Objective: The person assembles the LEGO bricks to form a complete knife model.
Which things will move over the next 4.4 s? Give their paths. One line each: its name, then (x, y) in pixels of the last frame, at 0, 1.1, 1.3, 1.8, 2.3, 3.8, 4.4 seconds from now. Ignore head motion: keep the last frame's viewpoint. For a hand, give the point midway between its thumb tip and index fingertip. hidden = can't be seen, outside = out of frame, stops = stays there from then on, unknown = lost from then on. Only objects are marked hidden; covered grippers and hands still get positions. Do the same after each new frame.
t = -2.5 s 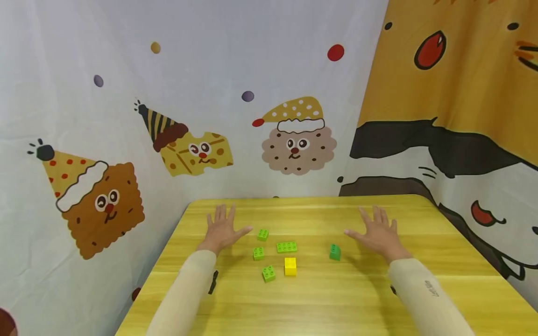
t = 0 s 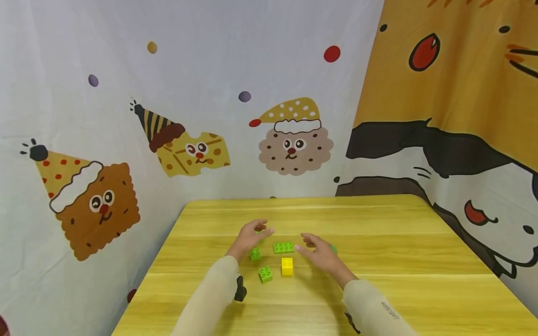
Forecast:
left hand: (272, 226) (277, 238) (277, 240) (279, 244) (280, 246) (279, 243) (279, 242)
right hand: (301, 241) (290, 264) (289, 265) (290, 266) (290, 267) (296, 267) (297, 267)

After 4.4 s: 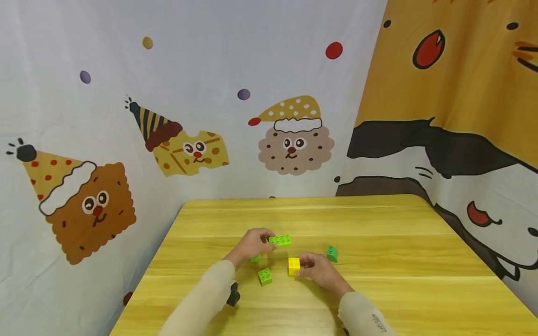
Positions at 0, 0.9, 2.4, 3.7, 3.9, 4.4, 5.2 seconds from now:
long lime green brick: (280, 241) (288, 252) (294, 260) stops
left hand: (278, 244) (286, 256) (292, 265) stops
right hand: (297, 269) (296, 269) (300, 263) (302, 260) stops

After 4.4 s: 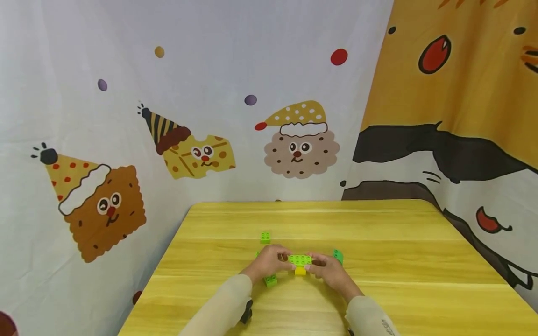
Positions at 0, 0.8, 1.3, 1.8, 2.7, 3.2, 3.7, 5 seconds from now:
left hand: (297, 264) (298, 265) (297, 260) (281, 241) (262, 240) (258, 248) (259, 252) (261, 259)

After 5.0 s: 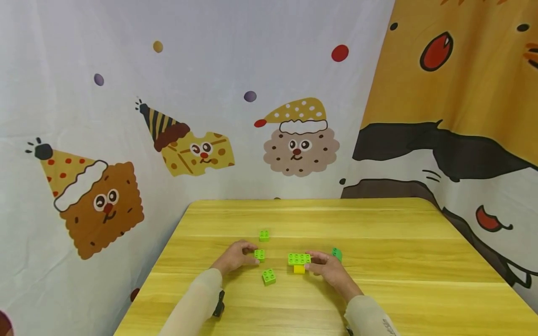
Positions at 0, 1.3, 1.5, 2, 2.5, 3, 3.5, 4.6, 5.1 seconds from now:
small lime green square brick: (260, 255) (260, 246) (261, 243) (268, 238) (273, 236) (278, 235) (284, 236) (296, 249) (298, 252)
left hand: (260, 257) (260, 248) (262, 244) (269, 241) (274, 238) (280, 237) (286, 239) (298, 252) (300, 256)

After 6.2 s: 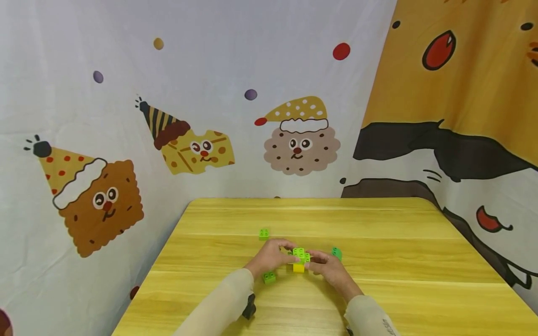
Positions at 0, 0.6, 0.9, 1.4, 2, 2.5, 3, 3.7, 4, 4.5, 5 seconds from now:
left hand: (302, 255) (302, 257) (302, 257) (300, 257) (300, 258) (296, 254) (284, 247) (268, 256) (266, 262) (269, 275) (270, 278)

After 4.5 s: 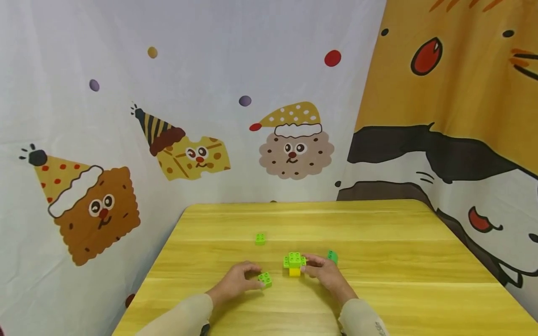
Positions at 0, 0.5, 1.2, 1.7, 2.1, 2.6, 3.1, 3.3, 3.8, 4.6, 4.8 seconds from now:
small lime green square brick: (265, 280) (265, 280) (265, 280) (265, 279) (265, 278) (265, 277) (263, 270) (264, 267) (267, 245) (280, 232) (284, 235)
left hand: (265, 278) (266, 281) (265, 284) (265, 283) (266, 283) (264, 280) (263, 274) (264, 270) (267, 248) (282, 234) (286, 238)

